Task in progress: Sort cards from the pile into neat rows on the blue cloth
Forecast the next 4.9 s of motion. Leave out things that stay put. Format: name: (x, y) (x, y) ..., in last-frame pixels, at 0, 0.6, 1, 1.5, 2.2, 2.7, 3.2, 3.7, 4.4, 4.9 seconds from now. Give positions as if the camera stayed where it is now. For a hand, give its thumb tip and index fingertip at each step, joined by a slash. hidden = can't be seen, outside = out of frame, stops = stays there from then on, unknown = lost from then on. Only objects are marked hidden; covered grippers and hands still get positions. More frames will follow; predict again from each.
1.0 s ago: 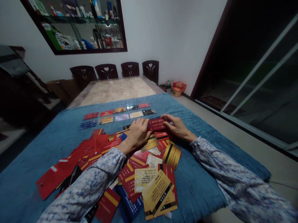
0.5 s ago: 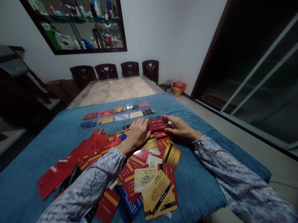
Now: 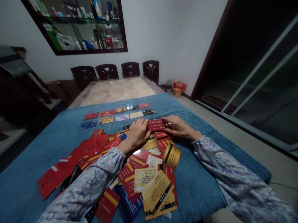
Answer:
red card with white text: (156, 125) (154, 124) (152, 118) (149, 110) (145, 105) stops
left hand: (149, 131)/(149, 124) (148, 130)/(148, 125) (146, 124)/(146, 120) (142, 116)/(143, 112) (141, 110)/(140, 108) (141, 109)/(140, 108) (140, 109)/(139, 109) (140, 109)/(139, 109) (140, 109)/(139, 108) (143, 112)/(144, 111)
right hand: (164, 129)/(159, 120) (162, 128)/(157, 120) (159, 123)/(155, 116) (155, 115)/(153, 111) (151, 109)/(149, 105) (150, 108)/(149, 106) (150, 108)/(149, 107) (150, 108)/(148, 107) (151, 107)/(148, 103) (156, 107)/(155, 108)

